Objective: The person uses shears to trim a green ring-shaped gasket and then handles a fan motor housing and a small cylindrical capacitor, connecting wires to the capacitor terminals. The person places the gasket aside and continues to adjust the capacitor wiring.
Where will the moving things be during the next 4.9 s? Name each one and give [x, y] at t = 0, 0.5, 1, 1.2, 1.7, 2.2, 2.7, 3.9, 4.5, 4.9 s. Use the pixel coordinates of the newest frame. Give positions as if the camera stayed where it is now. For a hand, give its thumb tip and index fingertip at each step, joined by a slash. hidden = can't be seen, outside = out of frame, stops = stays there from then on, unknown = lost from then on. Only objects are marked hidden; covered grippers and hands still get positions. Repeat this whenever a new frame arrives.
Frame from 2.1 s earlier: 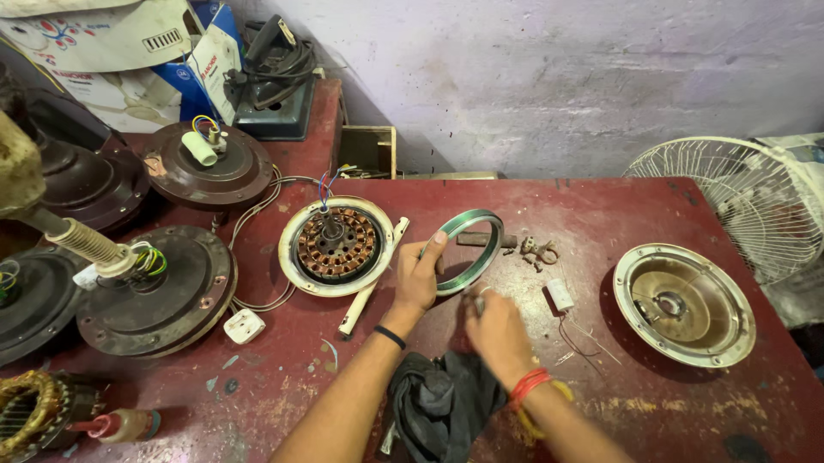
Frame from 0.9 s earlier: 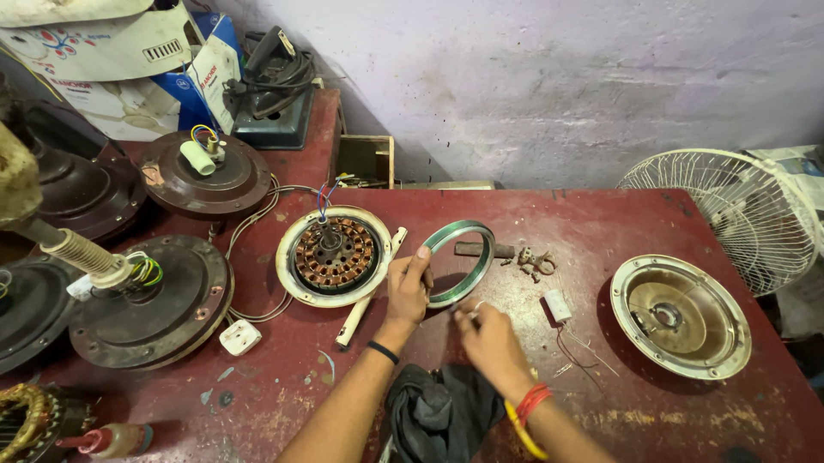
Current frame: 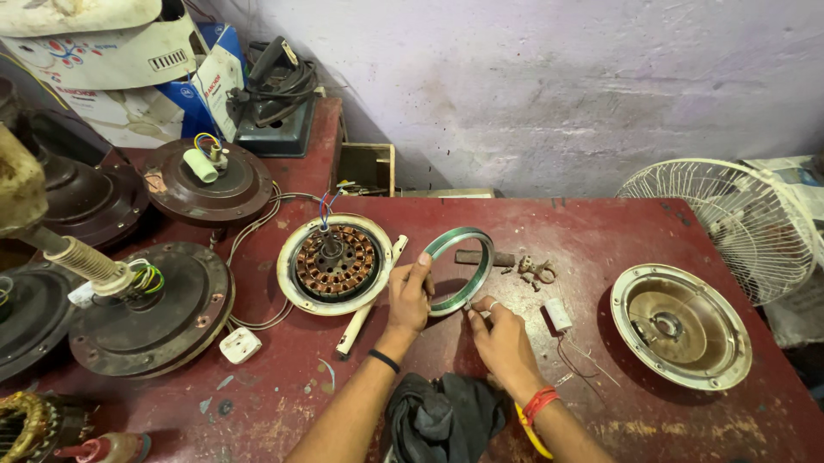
yellow-handled shears: [514, 401] [518, 400] [514, 399] [503, 404] [501, 392] [483, 397] [482, 399] [492, 406] [487, 399] [488, 398]
left hand: [421, 256]/[427, 293] [419, 256]/[427, 293] [426, 257]/[431, 295] [428, 259]/[432, 295] [420, 260]/[428, 297] [412, 269]/[427, 298] [408, 273]/[424, 297] stops
right hand: [472, 317]/[473, 313] [474, 313]/[476, 309] [472, 314]/[472, 311] [467, 315]/[468, 310] [467, 326]/[467, 326] [447, 327]/[449, 324] [453, 328]/[453, 323] [456, 324]/[459, 320] [453, 322]/[456, 317] [456, 320]/[458, 313]

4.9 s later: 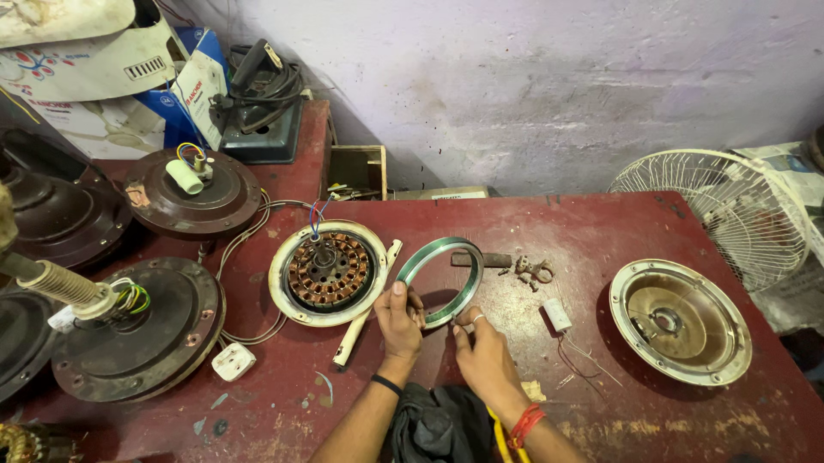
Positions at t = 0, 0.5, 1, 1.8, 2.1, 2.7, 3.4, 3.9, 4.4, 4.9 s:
left hand: [396, 284]/[415, 305] [395, 284]/[415, 307] [398, 287]/[417, 308] [399, 287]/[418, 306] [403, 289]/[419, 310] [401, 288]/[418, 308] [377, 277]/[406, 277] [408, 253]/[411, 282] [404, 257]/[409, 288] [413, 260]/[415, 295]
right hand: [453, 330]/[455, 322] [447, 343]/[446, 337] [452, 335]/[456, 327] [442, 339]/[440, 324] [447, 338]/[444, 328] [446, 339]/[444, 331] [447, 334]/[446, 322] [451, 326]/[455, 331] [459, 333]/[460, 325] [460, 341]/[464, 328]

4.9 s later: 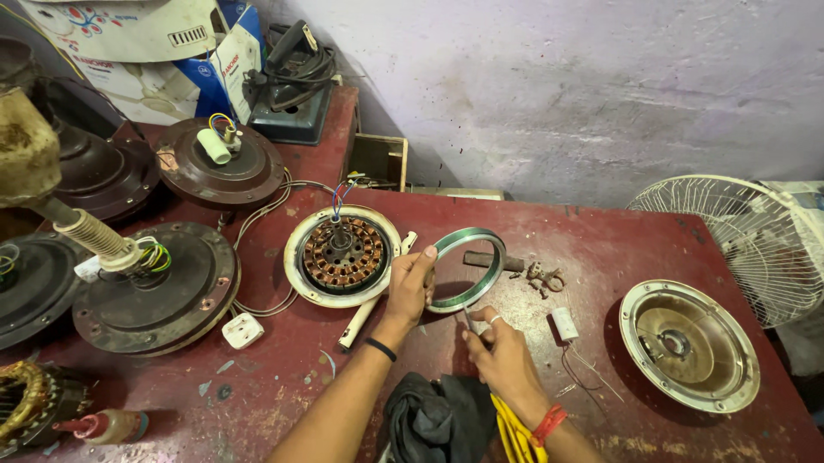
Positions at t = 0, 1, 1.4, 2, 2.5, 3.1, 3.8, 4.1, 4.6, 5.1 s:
green metal ring gasket: [462, 270] [460, 272] [462, 271] [462, 268] [458, 265] [460, 271] [448, 270] [445, 273] stops
yellow-handled shears: [496, 396] [489, 397] [477, 402] [469, 400] [469, 396] [480, 391] [461, 395] [454, 398] [454, 391] [465, 388]
left hand: [428, 249]/[426, 284] [424, 250]/[423, 283] [426, 248]/[423, 282] [427, 247]/[423, 280] [417, 244]/[420, 275] [419, 252]/[419, 285] [401, 258]/[412, 286] [396, 265]/[412, 287] stops
right hand: [465, 334]/[469, 322] [464, 329]/[464, 309] [460, 332]/[459, 313] [453, 332]/[446, 321] [455, 330]/[456, 313] [459, 325]/[458, 311] [444, 327]/[443, 314] [437, 331]/[437, 319] [443, 325]/[441, 316] [446, 325]/[440, 314]

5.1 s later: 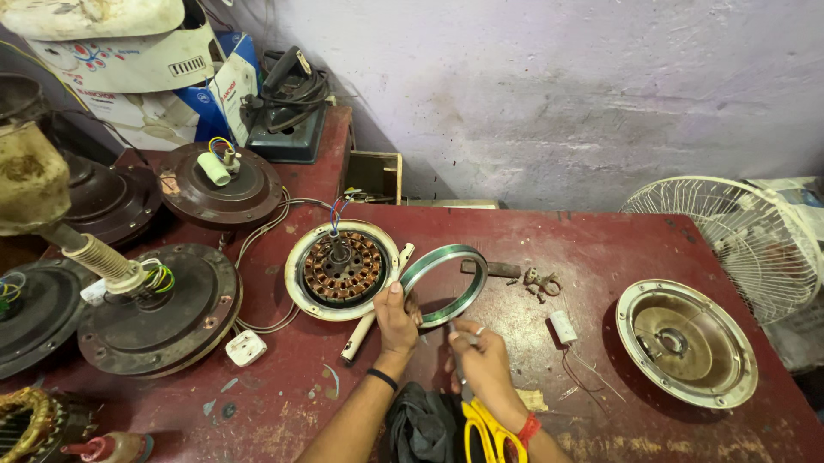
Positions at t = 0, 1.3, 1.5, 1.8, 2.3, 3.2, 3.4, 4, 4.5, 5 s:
green metal ring gasket: [442, 286] [443, 285] [442, 286] [441, 285] [440, 286] [439, 282] [438, 282] [441, 283] [453, 275] [471, 301]
yellow-handled shears: [470, 399] [471, 420] [484, 414] [480, 420] [487, 418] [478, 421] [501, 409] [480, 416] [488, 410] [484, 419]
left hand: [394, 282]/[410, 304] [394, 282]/[410, 307] [393, 281]/[408, 308] [392, 282]/[408, 308] [393, 282]/[409, 306] [390, 279]/[404, 306] [391, 278]/[406, 306] [391, 278]/[408, 303] [416, 253]/[434, 264] [515, 309]/[487, 294]
right hand: [448, 336]/[442, 326] [442, 343]/[441, 322] [453, 336]/[453, 317] [451, 343]/[447, 319] [458, 341]/[455, 321] [448, 348]/[444, 322] [470, 335]/[466, 314] [452, 352]/[447, 333] [459, 337]/[458, 313] [456, 345]/[458, 335]

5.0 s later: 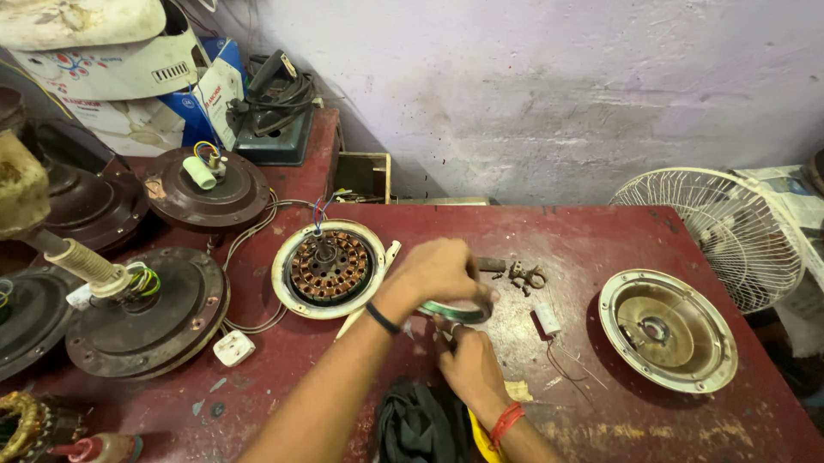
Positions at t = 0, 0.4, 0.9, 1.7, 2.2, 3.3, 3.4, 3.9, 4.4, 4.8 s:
green metal ring gasket: [453, 293] [433, 268] [428, 264] [440, 261] stops
yellow-handled shears: [470, 409] [479, 391] [481, 384] [473, 376] [461, 378] [467, 377] [468, 376] [463, 378] [459, 385] [457, 383]
left hand: [496, 300]/[469, 286] [442, 243]/[429, 249] [432, 222]/[415, 251] [454, 227]/[446, 230] stops
right hand: [441, 338]/[444, 328] [452, 316]/[452, 299] [452, 316]/[454, 296] [451, 314]/[452, 299] [445, 321]/[445, 304] [446, 320]/[447, 309] [449, 318]/[451, 306] [441, 315]/[442, 298] [442, 325]/[442, 306] [444, 321]/[444, 304]

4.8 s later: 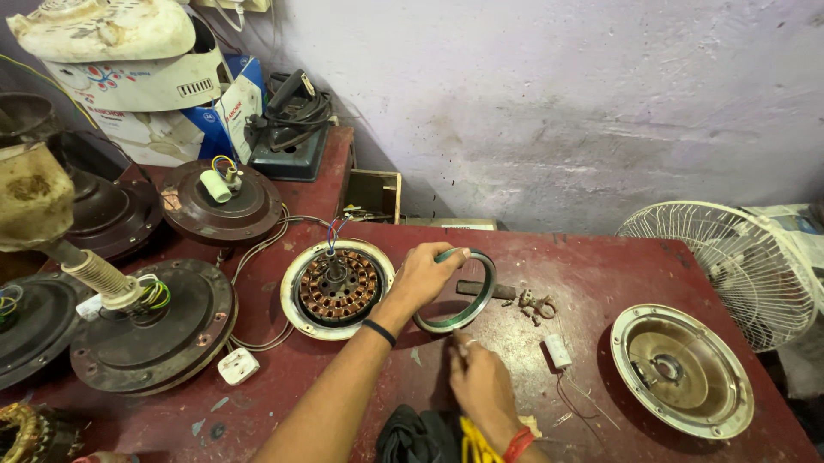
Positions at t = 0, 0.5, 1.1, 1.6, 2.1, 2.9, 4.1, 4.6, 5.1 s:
yellow-handled shears: [466, 417] [473, 417] [474, 411] [473, 412] [474, 419] [482, 429] [498, 418] [486, 419] [487, 417]
left hand: [465, 251]/[456, 258] [465, 250]/[456, 258] [463, 253]/[454, 260] [463, 252]/[452, 261] [462, 252]/[453, 261] [465, 259]/[456, 266] [446, 249]/[443, 269] stops

